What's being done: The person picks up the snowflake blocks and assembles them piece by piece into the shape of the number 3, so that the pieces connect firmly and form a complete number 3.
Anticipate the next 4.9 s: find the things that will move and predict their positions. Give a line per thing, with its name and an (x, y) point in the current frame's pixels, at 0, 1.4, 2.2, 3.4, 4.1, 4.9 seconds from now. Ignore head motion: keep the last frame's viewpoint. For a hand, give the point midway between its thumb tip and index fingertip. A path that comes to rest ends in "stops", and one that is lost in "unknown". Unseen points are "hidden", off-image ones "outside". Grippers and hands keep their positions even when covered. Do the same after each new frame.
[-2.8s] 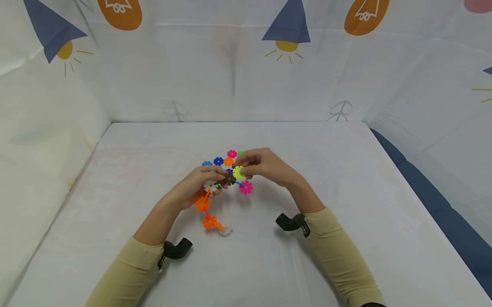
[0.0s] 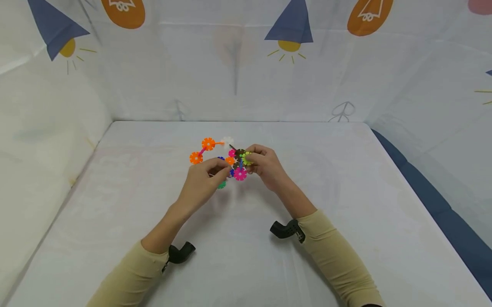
multicolored snowflake block chain: (229, 147) (217, 147) (220, 149) (221, 153) stops
yellow snowflake block: (246, 159) (236, 161) (237, 161) (235, 165) stops
left hand: (231, 170) (221, 161) (221, 163) (221, 167) stops
right hand: (245, 157) (236, 159) (237, 161) (235, 167) stops

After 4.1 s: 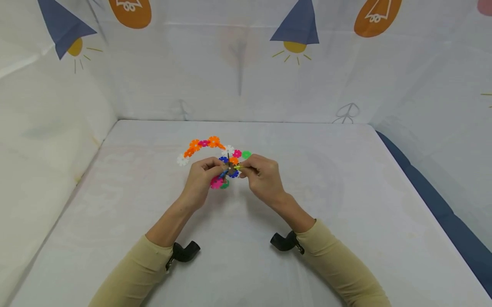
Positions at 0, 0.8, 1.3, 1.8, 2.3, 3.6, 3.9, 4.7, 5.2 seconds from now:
multicolored snowflake block chain: (226, 154) (228, 154) (226, 151) (225, 149) (227, 151) (228, 152) (227, 150) (218, 147) (222, 148)
yellow snowflake block: (239, 167) (238, 166) (238, 164) (238, 161) (238, 163) (238, 165) (236, 162) (231, 159) (235, 161)
left hand: (226, 169) (225, 167) (224, 165) (221, 163) (224, 165) (224, 167) (222, 165) (216, 159) (221, 162)
right hand: (240, 169) (239, 168) (239, 166) (238, 163) (240, 164) (238, 167) (237, 167) (237, 171) (232, 175)

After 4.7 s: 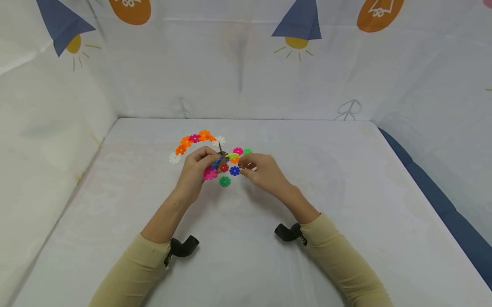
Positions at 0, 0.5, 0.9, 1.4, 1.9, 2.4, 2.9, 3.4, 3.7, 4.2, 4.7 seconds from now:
multicolored snowflake block chain: (220, 145) (224, 146) (228, 150) (227, 149) (227, 150) (228, 151) (226, 147) (220, 146) (221, 146) stops
yellow snowflake block: (233, 157) (237, 159) (240, 162) (240, 163) (240, 163) (241, 163) (238, 160) (233, 156) (235, 155) (239, 160) (235, 160)
dark blue snowflake block: (234, 171) (234, 171) (238, 173) (239, 180) (239, 184) (242, 186) (241, 186) (249, 166) (251, 157) (249, 158) (246, 160)
left hand: (218, 157) (222, 160) (226, 163) (225, 163) (226, 164) (228, 165) (225, 162) (221, 158) (221, 158) (225, 161) (226, 159)
right hand: (239, 169) (234, 173) (237, 180) (240, 184) (241, 186) (242, 188) (239, 187) (248, 167) (250, 157) (249, 157) (246, 159)

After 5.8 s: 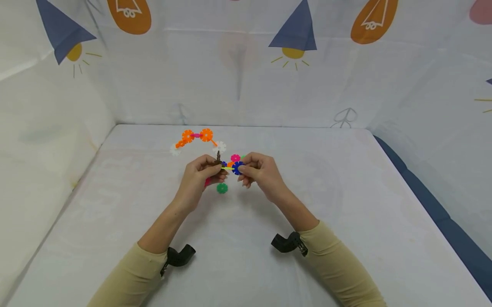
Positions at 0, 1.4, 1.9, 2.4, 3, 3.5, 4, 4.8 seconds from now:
multicolored snowflake block chain: (219, 152) (222, 150) (223, 148) (213, 153) (219, 156) (205, 194) stops
yellow snowflake block: (228, 169) (232, 165) (230, 164) (225, 166) (232, 165) (225, 174) (218, 183) (215, 183)
dark blue snowflake block: (238, 168) (240, 166) (239, 165) (235, 164) (241, 162) (230, 175) (225, 176) (221, 176)
left hand: (220, 167) (225, 166) (224, 164) (226, 164) (223, 179) (224, 175) (221, 178) (216, 179)
right hand: (239, 169) (240, 166) (239, 166) (237, 168) (244, 166) (233, 178) (230, 178) (226, 193)

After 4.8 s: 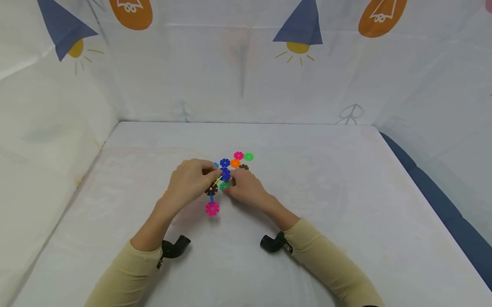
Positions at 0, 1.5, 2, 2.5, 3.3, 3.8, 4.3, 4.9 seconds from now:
dark green snowflake block: (224, 186) (236, 170) (235, 171) (237, 172) (238, 173) (237, 174) stops
right hand: (229, 191) (236, 171) (236, 172) (236, 172) (237, 174) (237, 174) (239, 173) (234, 173)

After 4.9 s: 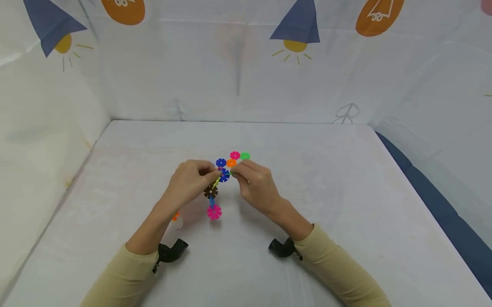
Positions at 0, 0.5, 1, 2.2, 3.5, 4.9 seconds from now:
yellow snowflake block: (216, 182) (218, 184) (215, 184) (217, 182) (224, 179) (226, 180)
dark green snowflake block: (231, 172) (232, 170) (229, 168) (224, 166) (233, 163) (237, 163)
brown snowflake block: hidden hidden hidden (240, 170) (240, 184) (249, 158)
left hand: (218, 178) (221, 177) (217, 175) (219, 173) (226, 169) (229, 169)
right hand: (231, 174) (232, 170) (233, 168) (236, 172) (242, 186) (250, 157)

